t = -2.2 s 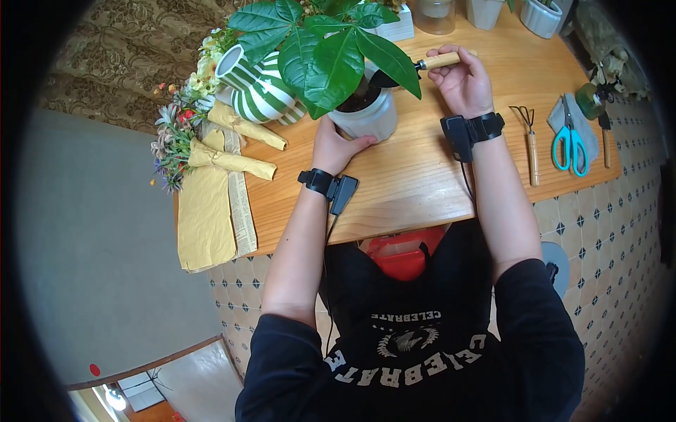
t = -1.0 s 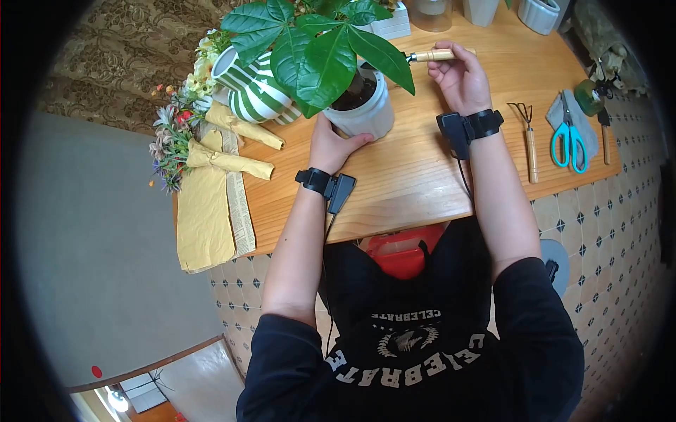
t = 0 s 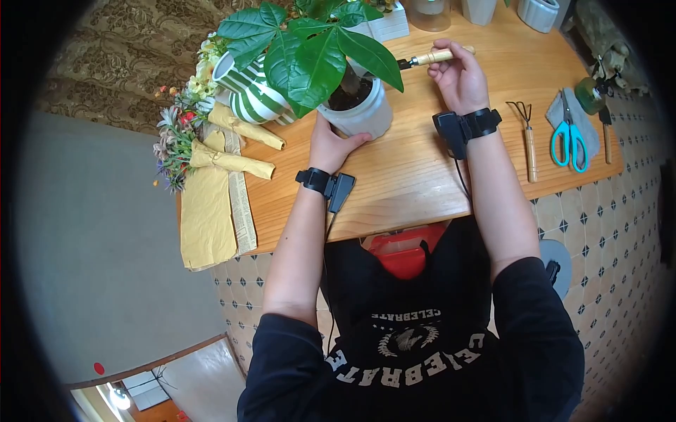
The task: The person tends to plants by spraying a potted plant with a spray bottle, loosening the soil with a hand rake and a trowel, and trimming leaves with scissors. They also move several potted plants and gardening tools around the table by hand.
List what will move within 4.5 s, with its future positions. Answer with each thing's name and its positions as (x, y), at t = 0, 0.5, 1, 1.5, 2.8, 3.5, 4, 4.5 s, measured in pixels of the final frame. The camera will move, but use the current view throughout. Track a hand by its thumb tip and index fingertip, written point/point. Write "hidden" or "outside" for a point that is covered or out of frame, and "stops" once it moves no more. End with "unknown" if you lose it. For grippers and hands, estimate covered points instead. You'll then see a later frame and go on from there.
black trowel with wooden handle: (415, 61) (416, 57) (426, 76) (440, 83) (419, 47) (415, 54) (415, 56) (409, 60)
right hand: (456, 44)/(438, 43) (459, 44)/(441, 42) (455, 46)/(438, 40) (467, 40)/(445, 39) (471, 46)/(453, 43) (463, 46)/(448, 43) (457, 46)/(445, 43) (451, 46)/(439, 44)

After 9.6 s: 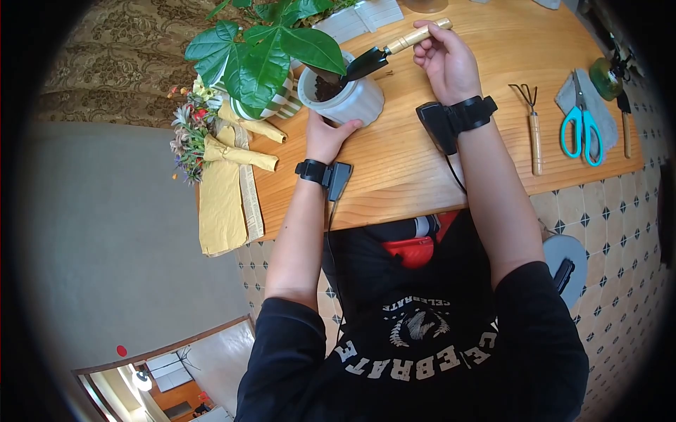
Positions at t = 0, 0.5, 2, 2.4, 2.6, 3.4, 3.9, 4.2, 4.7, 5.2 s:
black trowel with wooden handle: (389, 50) (384, 43) (386, 49) (384, 50) (383, 50) (379, 59) (378, 62) (385, 63) (411, 69) (392, 55)
right hand: (435, 27)/(417, 25) (435, 26)/(417, 26) (432, 27)/(415, 28) (430, 27)/(414, 28) (429, 28)/(413, 29) (418, 30)/(408, 35) (411, 37)/(405, 45) (412, 41)/(405, 52) (423, 44)/(409, 44) (414, 35)/(399, 35)

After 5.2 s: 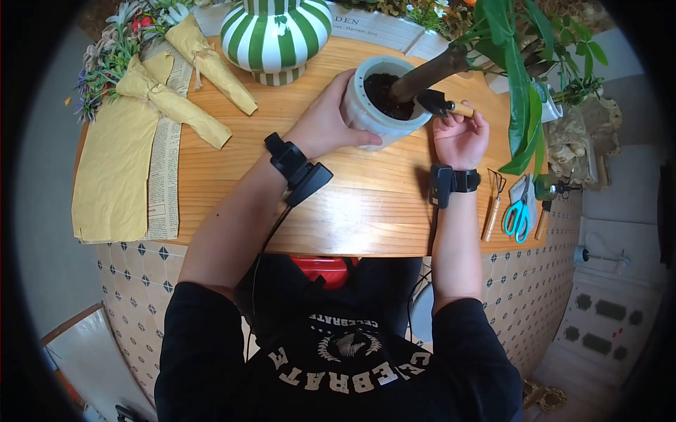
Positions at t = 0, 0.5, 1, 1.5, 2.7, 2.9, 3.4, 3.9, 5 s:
leafy money tree in white pot: (387, 100) (379, 92) (380, 92) (377, 93) stops
left hand: (380, 142)/(364, 72) (375, 129)/(352, 65) (372, 120)/(355, 65) (373, 123)/(356, 66) stops

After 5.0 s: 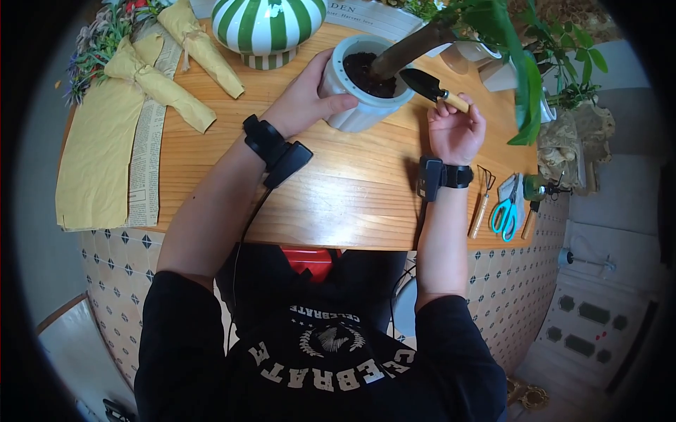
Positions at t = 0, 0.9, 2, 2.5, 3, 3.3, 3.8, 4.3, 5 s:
left hand: (358, 103)/(347, 51) (358, 104)/(345, 50) (357, 106)/(346, 50) (362, 113)/(347, 48) (363, 115)/(347, 50) (363, 116)/(348, 50) (363, 115)/(348, 50) (363, 115)/(347, 50) (358, 118)/(343, 46)

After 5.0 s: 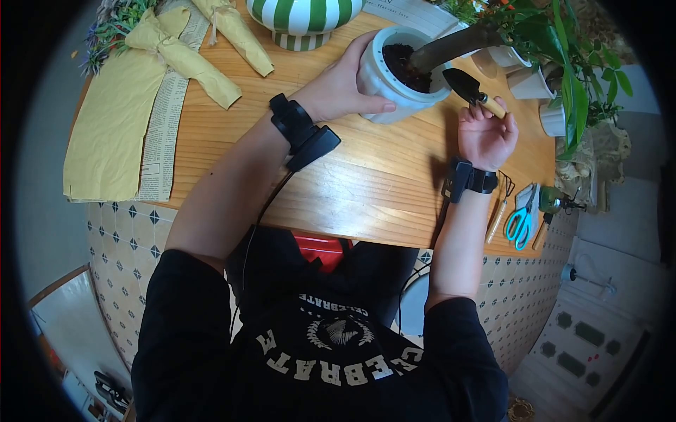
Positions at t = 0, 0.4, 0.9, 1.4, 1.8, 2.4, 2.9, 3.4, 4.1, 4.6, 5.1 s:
black trowel with wooden handle: (478, 96) (469, 100) (470, 99) (468, 98) (467, 95) (471, 89) (462, 90) (472, 88) stops
right hand: (515, 120)/(500, 102) (508, 114)/(492, 99) (510, 112)/(489, 97) (509, 111)/(487, 97) (508, 110)/(486, 96) (512, 111)/(492, 93) (505, 108)/(481, 92) (511, 113)/(492, 95) stops

